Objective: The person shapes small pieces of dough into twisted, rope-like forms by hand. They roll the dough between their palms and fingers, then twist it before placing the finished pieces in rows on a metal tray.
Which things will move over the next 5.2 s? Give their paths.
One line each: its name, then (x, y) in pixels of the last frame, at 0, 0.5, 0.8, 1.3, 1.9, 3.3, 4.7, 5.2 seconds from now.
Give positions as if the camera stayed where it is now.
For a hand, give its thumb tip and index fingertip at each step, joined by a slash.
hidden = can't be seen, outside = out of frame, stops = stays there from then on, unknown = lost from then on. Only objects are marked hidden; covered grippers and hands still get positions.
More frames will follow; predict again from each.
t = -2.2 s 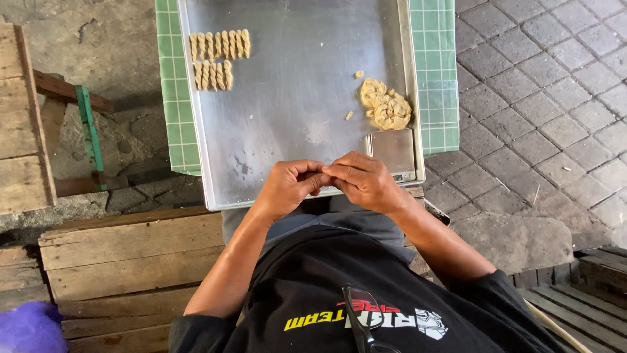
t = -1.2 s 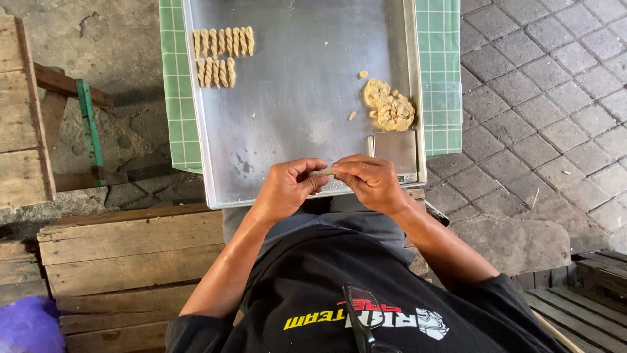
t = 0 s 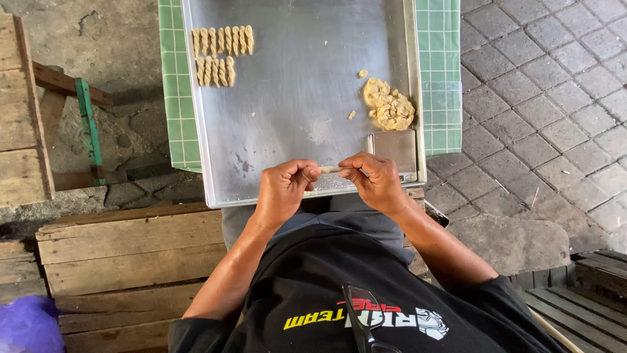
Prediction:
left hand: (318, 168)/(320, 169) (315, 167)/(318, 171) (316, 168)/(314, 165) (311, 167)/(313, 168) (328, 181)/(325, 167) (325, 179)/(327, 174) (325, 181)/(326, 181) (326, 179)/(329, 175)
right hand: (341, 169)/(342, 165) (344, 168)/(346, 167) (343, 166)/(343, 167) (328, 184)/(328, 162) (326, 180)/(327, 169) (333, 177)/(332, 176) (328, 184)/(327, 173) (327, 182)/(326, 179)

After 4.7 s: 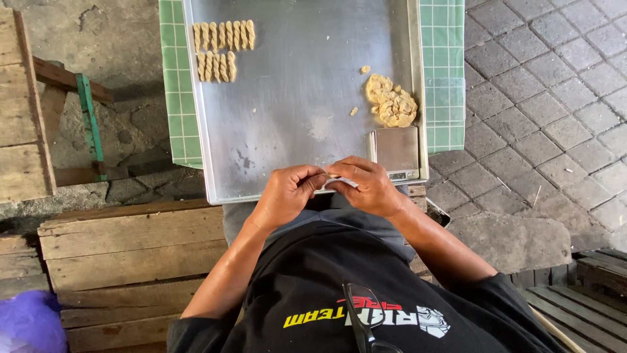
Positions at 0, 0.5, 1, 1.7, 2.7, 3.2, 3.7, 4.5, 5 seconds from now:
small strip of dough: (331, 176) hidden hidden (320, 176) (325, 171) (327, 169) (325, 155) (313, 126) hidden
left hand: (325, 178)/(327, 177) (327, 176)/(329, 171) (329, 179)/(326, 174) (315, 178)/(312, 169) (332, 185)/(330, 183) (327, 175)/(325, 172) (323, 158)/(317, 155) (311, 168)/(307, 160) (313, 171)/(306, 163)
right hand: (328, 181)/(327, 169) (327, 178)/(327, 176) (329, 181)/(327, 174) (327, 180)/(325, 172) (332, 180)/(328, 180) (335, 168)/(334, 165) (333, 154)/(332, 154) (296, 132)/(303, 101) (279, 106)/(292, 65)

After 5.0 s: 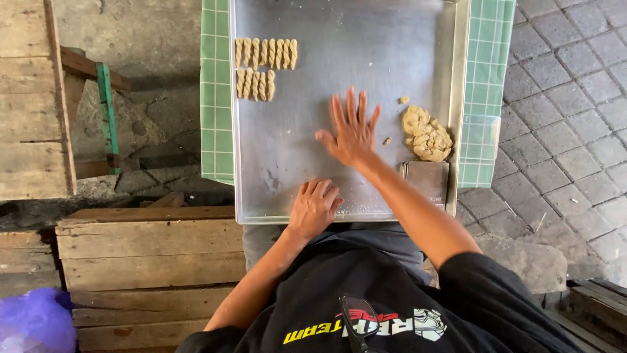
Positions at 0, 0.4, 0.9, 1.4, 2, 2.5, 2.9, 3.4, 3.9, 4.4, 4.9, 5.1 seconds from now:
left hand: (341, 200)/(334, 191) (340, 203)/(334, 194) (339, 201)/(335, 194) (340, 199)/(337, 196) (346, 212)/(334, 218) (345, 210)/(333, 218) (345, 210)/(334, 218) (356, 218)/(342, 216) (357, 232)/(345, 229) stops
right hand: (315, 133)/(333, 93) (323, 111)/(348, 80) (322, 106)/(345, 75) (319, 126)/(337, 89) (323, 109)/(344, 76) (315, 170)/(336, 135) (314, 169)/(332, 130) (312, 160)/(331, 122) (309, 133)/(329, 99) (314, 97)/(337, 63) (313, 67)/(338, 35) (313, 136)/(332, 100)

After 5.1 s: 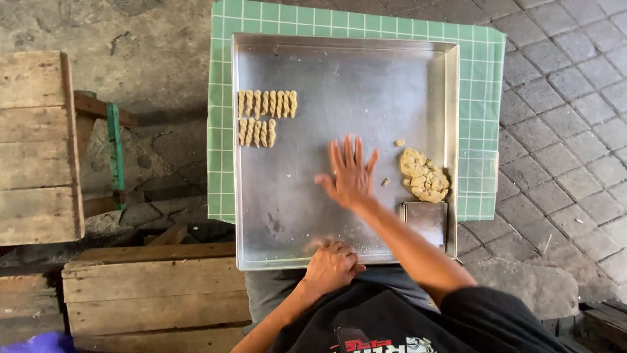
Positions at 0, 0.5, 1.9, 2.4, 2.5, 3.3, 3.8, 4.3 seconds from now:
left hand: (363, 266)/(352, 262) (366, 265)/(350, 263) (365, 267)/(352, 260) (364, 264)/(352, 262) (365, 264)/(351, 262) (361, 255)/(353, 247) (362, 260)/(352, 250) (362, 259)/(351, 259)
right hand: (318, 176)/(335, 138) (316, 139)/(335, 105) (317, 163)/(331, 129) (317, 186)/(333, 149) (313, 165)/(329, 129) (339, 167)/(355, 137) (311, 126)/(327, 92) (312, 120)/(332, 87)

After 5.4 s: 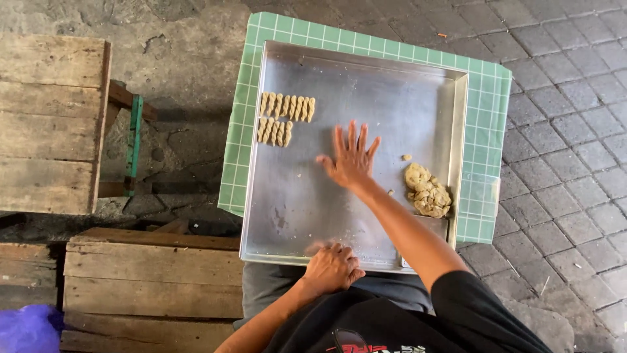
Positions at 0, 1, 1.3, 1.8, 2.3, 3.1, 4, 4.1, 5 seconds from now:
small strip of dough: hidden hidden hidden hidden (346, 195) (345, 173) hidden hidden (346, 183)
left hand: (363, 272)/(352, 263) (366, 274)/(350, 268) (365, 273)/(348, 266) (365, 274)/(351, 266) (361, 265)/(356, 260) (339, 253)/(336, 249) stops
right hand: (320, 157)/(338, 123) (316, 147)/(338, 116) (302, 186)/(325, 148) (309, 195)/(329, 156) (337, 203)/(352, 180) (316, 192)/(335, 158) (311, 208)/(328, 173) (310, 208)/(327, 173) (323, 214)/(343, 181)

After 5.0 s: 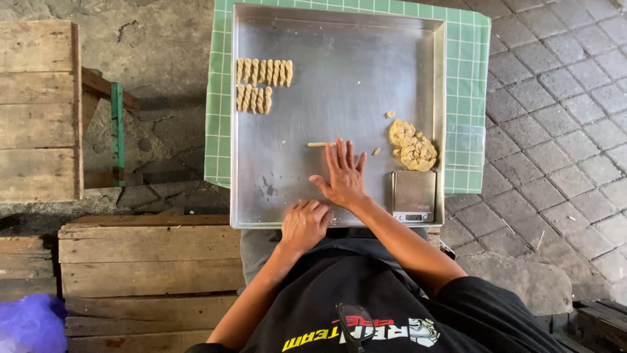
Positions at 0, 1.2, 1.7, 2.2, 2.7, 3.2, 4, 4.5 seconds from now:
small strip of dough: (330, 144) (327, 140) (326, 140) (327, 136) hidden hidden (324, 130) hidden
left hand: (329, 213)/(325, 214) (322, 171)/(320, 138) (321, 170)/(319, 140) (325, 163)/(318, 131) (324, 154)/(325, 128) (317, 153)/(321, 125) (317, 157)/(315, 127) (322, 164)/(325, 137)
right hand: (311, 178)/(328, 143) (318, 172)/(332, 137) (319, 170)/(333, 136) (321, 161)/(335, 128) (313, 160)/(329, 127) (313, 153)/(328, 121) (317, 157)/(332, 126) (312, 170)/(327, 135)

